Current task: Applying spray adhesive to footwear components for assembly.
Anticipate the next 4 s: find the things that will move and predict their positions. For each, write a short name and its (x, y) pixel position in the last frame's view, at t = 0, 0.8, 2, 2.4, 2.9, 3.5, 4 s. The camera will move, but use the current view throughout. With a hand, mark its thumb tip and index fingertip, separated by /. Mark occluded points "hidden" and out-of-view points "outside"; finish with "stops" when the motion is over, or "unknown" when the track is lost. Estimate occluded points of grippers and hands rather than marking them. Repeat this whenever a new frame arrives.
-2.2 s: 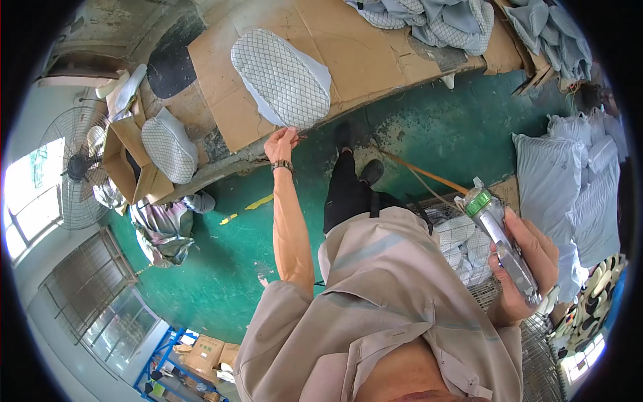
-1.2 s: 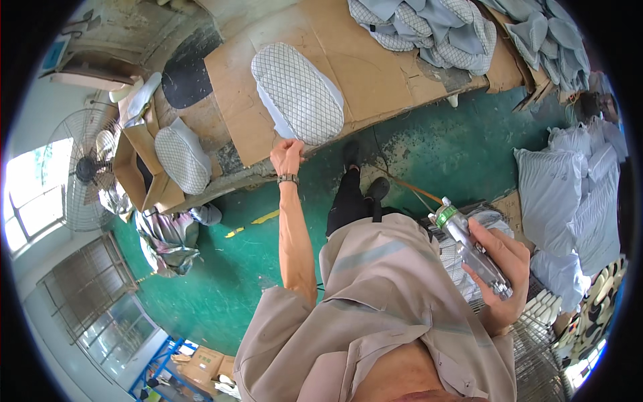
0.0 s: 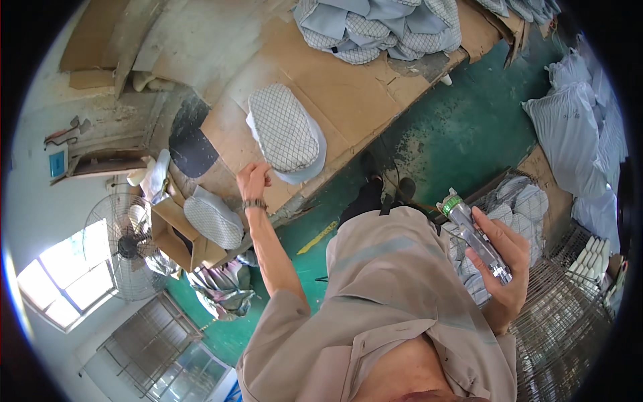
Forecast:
metal spray gun with green collar: (474, 236) (452, 205) (335, 100) stops
grey shoe upper with grid-patterned sole: (285, 131) (283, 133) (273, 136) (276, 139) (269, 32) outside outside
left hand: (266, 164)/(267, 167) (249, 145)/(248, 154) (323, 176)/(271, 172) (324, 171)/(279, 167) (323, 177)/(288, 169) (314, 182)/(284, 178) (311, 182)/(279, 182)
right hand: (472, 254)/(478, 211) (450, 223)/(453, 181) (292, 175)/(279, 160) (286, 166)/(285, 161) (242, 1)/outside outside (335, 124)/(335, 106)

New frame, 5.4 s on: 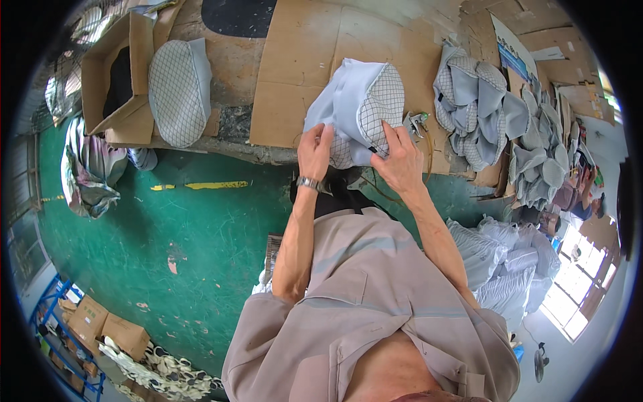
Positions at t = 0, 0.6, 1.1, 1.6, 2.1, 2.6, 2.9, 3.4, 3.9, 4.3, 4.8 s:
metal spray gun with green collar: (414, 126) (414, 126) (414, 126) (414, 126) (414, 126) (414, 126) (409, 120) (426, 144) (483, 229) (499, 273) (516, 252)
grey shoe upper with grid-patterned sole: (362, 106) (400, 104) (399, 112) (361, 121) (376, 76) (408, 63) (410, 59) (408, 69) (416, 99) (420, 102) hidden
left hand: (329, 127)/(323, 125) (343, 120)/(338, 118) (326, 144)/(327, 138) (297, 161)/(294, 157) (336, 127)/(336, 114) (377, 132)/(368, 106) (364, 132)/(351, 108) (378, 137)/(374, 107) (380, 140)/(376, 109) (380, 141)/(378, 111) unknown
right hand: (380, 154)/(386, 124) (376, 159)/(396, 128) (360, 168)/(380, 130) (354, 157)/(368, 138) (384, 115)/(394, 95) (375, 134)/(391, 102) (388, 145)/(400, 122) (424, 159)/(431, 159) (469, 242)/(483, 222) (485, 287)/(498, 253) (510, 282)/(516, 240)

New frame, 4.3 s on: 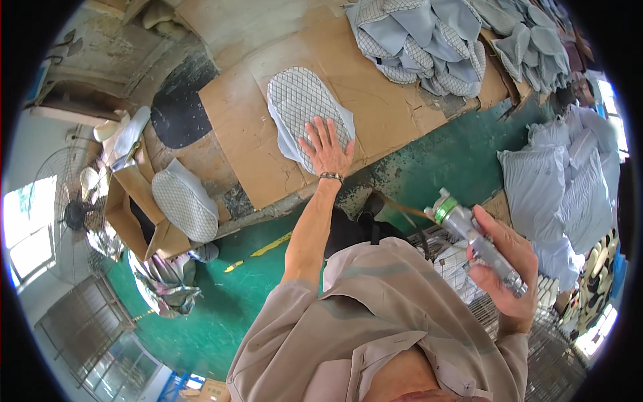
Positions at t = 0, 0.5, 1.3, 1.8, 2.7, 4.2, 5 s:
metal spray gun with green collar: (477, 241) (401, 237) (285, 258) (342, 290) (410, 315) (465, 328) (485, 311)
grey shoe upper with grid-patterned sole: (306, 111) hidden hidden hidden (304, 119) (315, 126) (315, 126)
right hand: (477, 260)/(484, 204) (396, 292)/(449, 201) (293, 322)/(351, 223) (295, 349)/(441, 236) (396, 341)/(446, 281) (458, 334)/(474, 295) (475, 314)/(483, 285)

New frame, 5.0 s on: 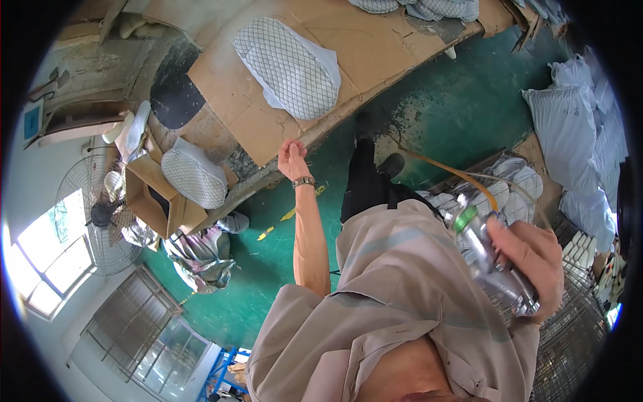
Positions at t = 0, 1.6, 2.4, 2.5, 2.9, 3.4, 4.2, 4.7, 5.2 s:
metal spray gun with green collar: (492, 256) (517, 189) (446, 150) (424, 140) (362, 34) (353, 42) stops
grey shoe upper with grid-patterned sole: (287, 68) (288, 65) (291, 37) (293, 41) (289, 54) (271, 55) (270, 62) (266, 55) outside
left hand: (292, 142)/(289, 138) (289, 121)/(288, 123) (274, 76)/(279, 80) (275, 91)/(280, 94) (275, 117)/(278, 116) (283, 114)/(285, 115) (297, 105)/(286, 95) (292, 96)/(297, 90) (294, 115)/(297, 111)
right hand: (488, 265)/(493, 218) (515, 238)/(519, 165) (452, 181)/(443, 122) (434, 170)/(422, 120) (371, 60)/(366, 33) (301, 121)/(301, 104) (298, 104)/(299, 103) (300, 84)/(298, 80) outside

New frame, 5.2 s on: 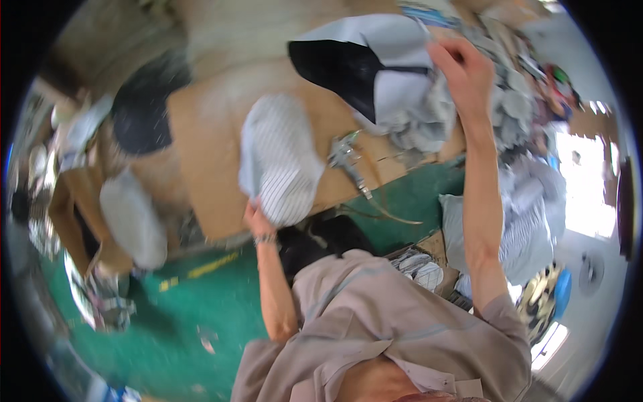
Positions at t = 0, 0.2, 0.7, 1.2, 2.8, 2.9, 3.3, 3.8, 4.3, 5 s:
metal spray gun with green collar: (347, 159) (347, 159) (347, 159) (347, 159) (400, 341) (396, 349) (375, 378) (379, 366) (368, 371) (401, 375)
grey shoe upper with grid-patterned sole: (367, 68) (437, 14) (443, 82) (443, 82) (443, 82) (443, 82) (443, 82) hidden hidden hidden
stack of grey shoe uppers with grid-patterned soles: (279, 159) (275, 160) (268, 164) (252, 163) (278, 158) (277, 159) (279, 159) (278, 163) (278, 166) (280, 169)
left hand: (255, 197)/(257, 193) (251, 199)/(254, 194) (245, 199)/(247, 194) (243, 200)/(243, 190) (320, 200)/(302, 172) (320, 201)/(302, 174) (323, 200)/(304, 173) (323, 221)/(307, 192) (320, 242)/(308, 211) (304, 257)/(302, 243)
right hand: (432, 44)/(437, 52) outside/(484, 2) (409, 113)/(413, 94) (380, 176)/(382, 168) (395, 337)/(413, 290) (389, 344)/(410, 294) (375, 385)/(406, 328) (376, 383)/(424, 335) (364, 399)/(388, 351) (396, 385)/(412, 350)

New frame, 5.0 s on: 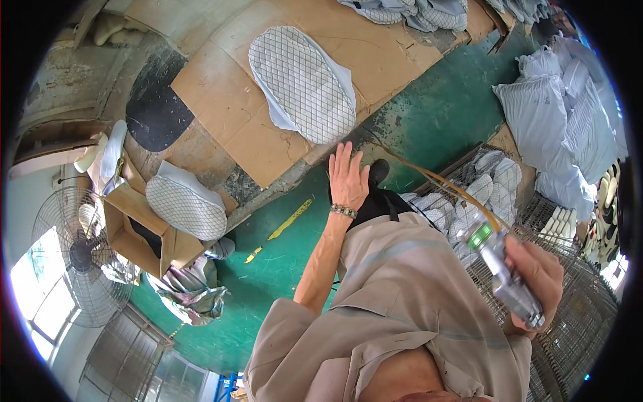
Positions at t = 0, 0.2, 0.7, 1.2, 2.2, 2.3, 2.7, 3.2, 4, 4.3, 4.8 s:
metal spray gun with green collar: (504, 271) (509, 264) (529, 255) (528, 260) (544, 241) (548, 233) (535, 206) (550, 222) (548, 241) (544, 238) (533, 221)
left hand: (366, 168)/(359, 153) (340, 188)/(337, 182) (325, 227)/(325, 225) (328, 204)/(327, 203) (335, 202)/(334, 200) (328, 193)/(327, 191) (302, 157)/(302, 153) (305, 141)/(303, 141) (303, 140)/(301, 143) (301, 141)/(301, 142) (301, 146)/(299, 150)
right hand: (497, 297)/(510, 240) (503, 280)/(523, 223) (526, 288)/(531, 228) (541, 285)/(525, 232) (550, 250)/(548, 204) (555, 262)/(541, 208) (537, 222)/(541, 167) (548, 245)/(553, 185) (548, 252)/(555, 208) (541, 247)/(548, 203) (537, 251)/(533, 185)

